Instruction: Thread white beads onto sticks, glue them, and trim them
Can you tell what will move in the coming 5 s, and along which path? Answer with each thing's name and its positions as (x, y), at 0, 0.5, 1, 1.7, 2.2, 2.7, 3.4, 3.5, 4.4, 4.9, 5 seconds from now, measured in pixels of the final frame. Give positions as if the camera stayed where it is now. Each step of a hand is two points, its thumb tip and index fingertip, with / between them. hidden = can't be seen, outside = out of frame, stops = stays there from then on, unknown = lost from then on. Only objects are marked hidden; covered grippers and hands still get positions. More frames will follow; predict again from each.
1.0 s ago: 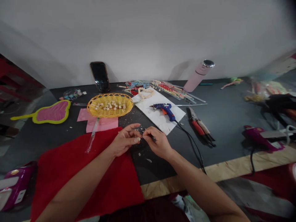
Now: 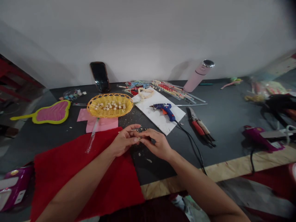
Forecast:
right hand: (142, 140)/(139, 137) (144, 140)/(141, 143) (148, 133)/(148, 139) (142, 140)/(138, 137) (141, 140)/(138, 137) (140, 140)/(138, 140) (140, 139)/(137, 138) stops

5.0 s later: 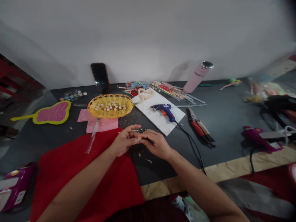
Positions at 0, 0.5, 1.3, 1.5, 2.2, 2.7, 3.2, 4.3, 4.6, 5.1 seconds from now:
thin wooden stick: (134, 131) (134, 131) (134, 131) (134, 131) (134, 131) (134, 131) (131, 133) (129, 133) (128, 132) (126, 130)
small white bead: (139, 139) (139, 139) (139, 139) (140, 139) (116, 112) hidden hidden hidden hidden hidden
left hand: (139, 140)/(139, 127) (139, 139)/(140, 127) (140, 140)/(139, 126) (139, 140)/(139, 127) (116, 113)/(115, 107) (123, 126)/(126, 121) (125, 135)/(127, 131) (123, 134)/(128, 132) (123, 133)/(127, 131) (121, 133)/(126, 130)
right hand: (142, 141)/(137, 138) (142, 140)/(137, 138) (142, 141)/(138, 139) (142, 141)/(138, 138) (152, 130)/(147, 124) (158, 125)/(154, 120) (136, 141)/(136, 128) (168, 119)/(164, 113) (172, 122)/(171, 115) (174, 124)/(170, 116)

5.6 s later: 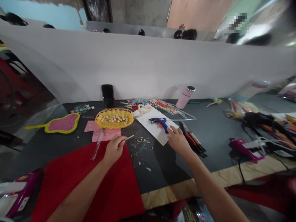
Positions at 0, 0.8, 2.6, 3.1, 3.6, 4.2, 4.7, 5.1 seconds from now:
thin wooden stick: (129, 138) (138, 144) (140, 142) (122, 142) (124, 148) stops
left hand: (124, 141)/(128, 139) (132, 147)/(136, 145) (137, 139)/(139, 140) (123, 139)/(125, 140) (125, 141)/(127, 143) stops
right hand: (170, 136)/(165, 131) (143, 142)/(142, 145) (143, 144)/(142, 145) (183, 143)/(177, 141) (161, 140)/(160, 144) (154, 135)/(151, 135) (148, 141)/(146, 141) (144, 141)/(141, 139)

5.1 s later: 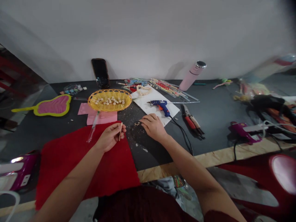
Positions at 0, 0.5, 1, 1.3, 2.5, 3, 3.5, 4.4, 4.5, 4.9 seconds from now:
left hand: (122, 127)/(125, 128) (122, 127)/(125, 128) (123, 127)/(125, 127) (123, 127)/(125, 127) (123, 128)/(125, 124) (123, 128)/(125, 125) (123, 128)/(123, 127) (123, 125)/(125, 121) (123, 125)/(125, 121) (122, 126)/(123, 123)
right hand: (142, 124)/(139, 122) (141, 126)/(139, 126) (145, 121)/(147, 127) (146, 121)/(149, 127) (149, 121)/(144, 120) (149, 121)/(144, 121) (145, 123)/(141, 122) (115, 104)/(115, 103) (114, 104)/(114, 103) (127, 120)/(126, 117)

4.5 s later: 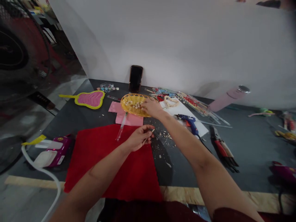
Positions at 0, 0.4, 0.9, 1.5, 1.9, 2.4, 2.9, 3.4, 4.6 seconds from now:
thin wooden stick: (149, 136) (152, 133) (159, 140) (159, 142) stops
small white bead: hidden (157, 124) (163, 140) (162, 141) stops
left hand: (153, 133)/(154, 129) (155, 133)/(154, 130) (159, 143)/(161, 140) (159, 145)/(159, 141) stops
right hand: (143, 108)/(142, 107) (158, 128)/(156, 125) (165, 142)/(162, 139) (164, 143)/(161, 139) (163, 144)/(160, 140) (163, 144)/(160, 141) (161, 144)/(159, 141) (162, 144)/(160, 141) (162, 145)/(161, 143)

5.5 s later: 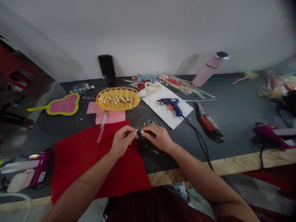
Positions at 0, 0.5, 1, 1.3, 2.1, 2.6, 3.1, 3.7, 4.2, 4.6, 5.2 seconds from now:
thin wooden stick: (136, 131) (132, 133) (131, 131) (131, 130) (136, 123) (135, 112) (136, 113) (139, 115) (139, 115) stops
small white bead: (142, 132) (130, 102) hidden hidden hidden hidden hidden hidden hidden hidden hidden
red-handled pruning shears: (207, 122) (207, 122) (207, 122) (206, 117) (256, 107) (162, 120) (157, 124) (156, 125) stops
left hand: (136, 132)/(135, 132) (134, 134)/(134, 134) (132, 131)/(130, 132) (132, 130)/(131, 131) (137, 122)/(137, 121) (137, 113)/(136, 114) (137, 113)/(137, 114) (139, 115)/(138, 117) (140, 116)/(138, 118) (141, 118)/(140, 121) (142, 118)/(138, 122)
right hand: (144, 134)/(142, 132) (132, 105)/(130, 96) (187, 111)/(186, 108) (205, 124)/(207, 122) (226, 118)/(230, 110) (170, 130)/(160, 121) (166, 133)/(156, 126) (164, 134)/(155, 127) (165, 134)/(155, 128) (160, 133)/(156, 119) (163, 134)/(156, 122)

